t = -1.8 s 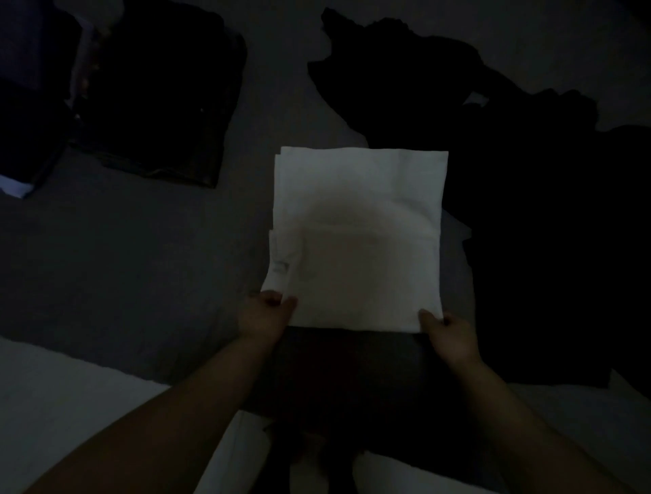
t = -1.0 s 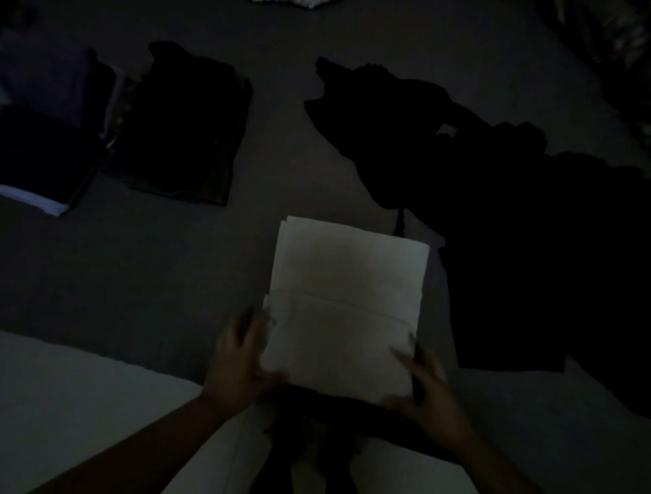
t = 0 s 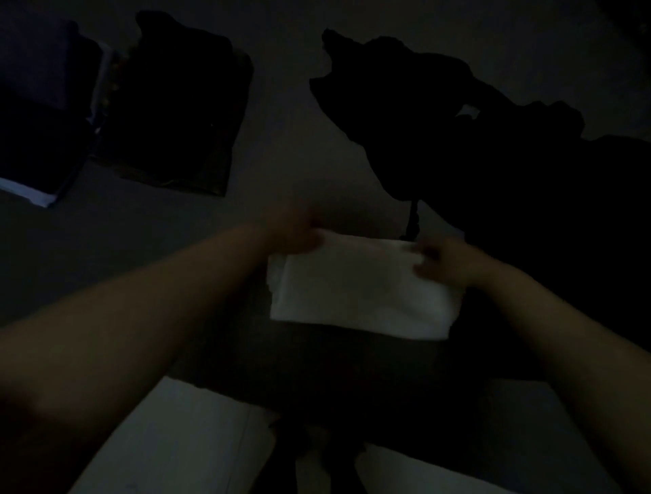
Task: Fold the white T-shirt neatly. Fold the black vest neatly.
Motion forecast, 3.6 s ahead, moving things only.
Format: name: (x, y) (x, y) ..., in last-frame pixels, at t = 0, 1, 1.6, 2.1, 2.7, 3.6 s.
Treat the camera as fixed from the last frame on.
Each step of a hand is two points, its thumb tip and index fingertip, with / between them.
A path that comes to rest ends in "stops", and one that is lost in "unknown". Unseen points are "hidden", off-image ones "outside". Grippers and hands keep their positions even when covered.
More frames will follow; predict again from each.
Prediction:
white T-shirt: (361, 286) (310, 285) (104, 232) (82, 214) outside outside
black vest: (442, 163) (442, 163) (442, 163) (442, 163) outside outside
left hand: (319, 233)/(316, 216) (253, 270)/(243, 262) (18, 219)/(25, 217) (14, 198)/(25, 195) outside outside
right hand: (415, 263)/(414, 245) (363, 303)/(376, 275) (171, 264)/(178, 248) (140, 219)/(161, 208) outside outside

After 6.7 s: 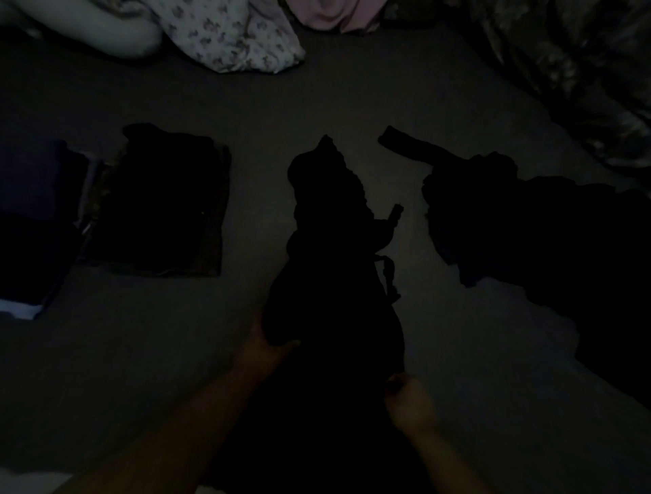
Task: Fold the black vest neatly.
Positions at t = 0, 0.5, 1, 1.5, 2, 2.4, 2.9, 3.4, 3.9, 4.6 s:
black vest: (334, 306) (348, 299) (372, 368) outside hidden hidden hidden hidden hidden outside
left hand: (303, 342)/(273, 317) (415, 401)/(394, 368) (376, 278)/(348, 288) unknown
right hand: (382, 393)/(378, 395) (346, 281)/(366, 280) (383, 345)/(366, 330) unknown

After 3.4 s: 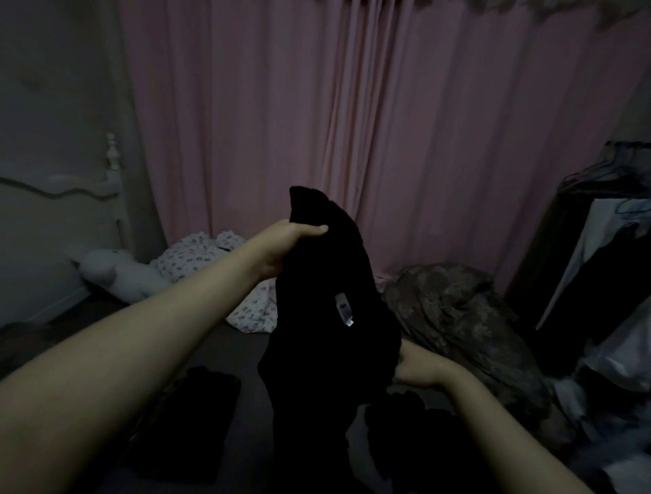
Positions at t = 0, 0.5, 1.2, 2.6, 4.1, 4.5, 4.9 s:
black vest: (320, 346) (321, 310) (337, 353) (345, 435) (359, 297) (358, 292) (343, 294)
left hand: (328, 230)/(335, 232) (311, 191)/(313, 190) (294, 280)/(303, 281) (277, 348)/(272, 337) (305, 162)/(316, 165) (332, 164)/(321, 140) (298, 170)/(295, 163)
right hand: (386, 377)/(370, 368) (404, 212)/(406, 213) (402, 256)/(394, 258) (412, 382)/(411, 373) (438, 163)/(434, 154) (446, 182)/(437, 166) (432, 166)/(431, 152)

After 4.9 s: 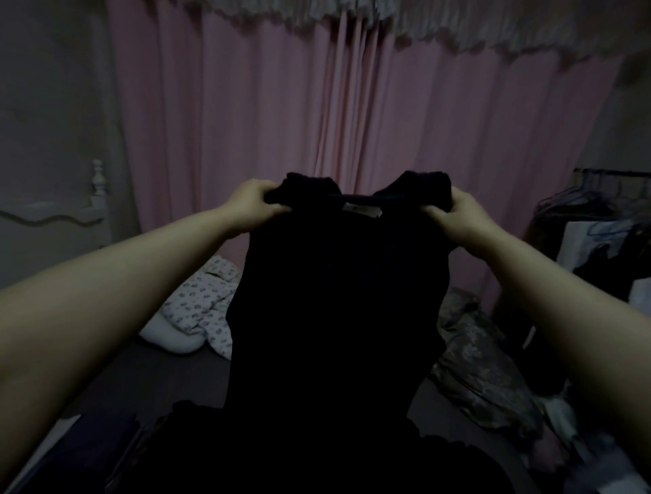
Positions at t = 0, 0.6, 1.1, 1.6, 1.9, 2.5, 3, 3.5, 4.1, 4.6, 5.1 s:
black vest: (338, 326) (356, 332) (350, 341) (348, 344) (355, 356) (352, 358) (351, 347) (328, 369) (307, 469) (302, 493) outside
left hand: (292, 205)/(289, 198) (284, 177)/(283, 186) (304, 193)/(302, 190) (305, 204)/(299, 183) (304, 235)/(307, 206) (286, 203)/(295, 192) (259, 205)/(268, 189) (280, 257)/(277, 250) (275, 373)/(273, 369) (251, 473)/(258, 455) (255, 473)/(243, 465)
right hand: (420, 202)/(418, 188) (431, 174)/(430, 154) (438, 208)/(434, 199) (432, 207)/(435, 194) (425, 218)/(422, 205) (445, 232)/(445, 217) (459, 245)/(446, 228) (392, 276)/(399, 270) (354, 375)/(357, 370) (347, 475)/(347, 461) outside/(355, 492)

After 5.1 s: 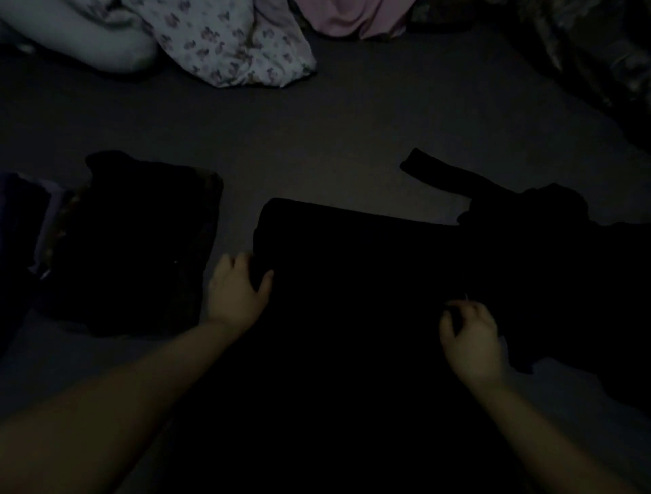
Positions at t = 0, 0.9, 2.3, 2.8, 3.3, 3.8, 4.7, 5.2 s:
black vest: (358, 311) (354, 353) outside outside outside outside (357, 463) (332, 464)
left hand: (269, 271)/(247, 258) (288, 292)/(287, 255) outside outside unknown
right hand: (447, 315)/(452, 304) (440, 314)/(436, 291) outside outside unknown

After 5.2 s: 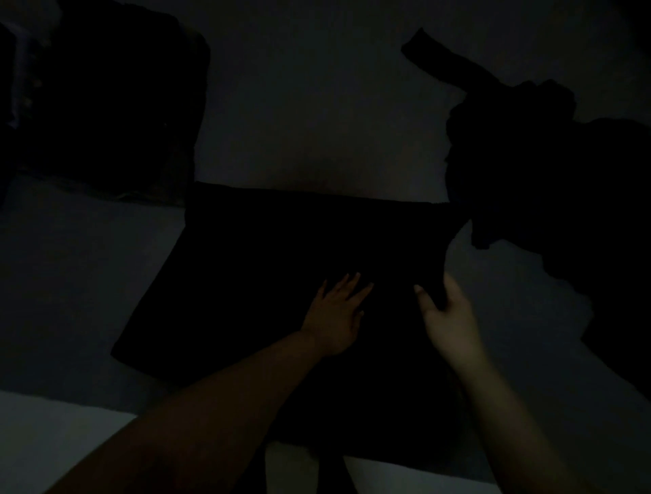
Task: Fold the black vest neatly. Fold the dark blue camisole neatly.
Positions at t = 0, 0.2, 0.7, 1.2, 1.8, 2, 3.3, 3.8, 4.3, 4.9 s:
black vest: (315, 290) (266, 280) (254, 285) (232, 269) (240, 270) (272, 292) (232, 154) stops
dark blue camisole: (544, 173) (544, 173) (544, 173) (544, 173) (544, 173) (544, 173) (544, 173) (544, 173) (536, 175) (482, 236)
left hand: (363, 305)/(367, 275) (299, 272)/(318, 274) (254, 283)/(247, 269) (161, 276)/(167, 263) (195, 245)/(200, 252) (223, 283)/(228, 282) (246, 197)/(235, 156) (349, 262)/(349, 222) (376, 301)/(373, 246) (399, 236)/(407, 247)
right hand: (418, 288)/(415, 267) (315, 276)/(315, 231) (245, 354)/(250, 321) (248, 287)/(279, 252) (274, 261)/(279, 268) (315, 272)/(321, 275) (270, 223)/(290, 194) (396, 243)/(411, 223) (559, 218)/(586, 176) (408, 320)/(413, 291)

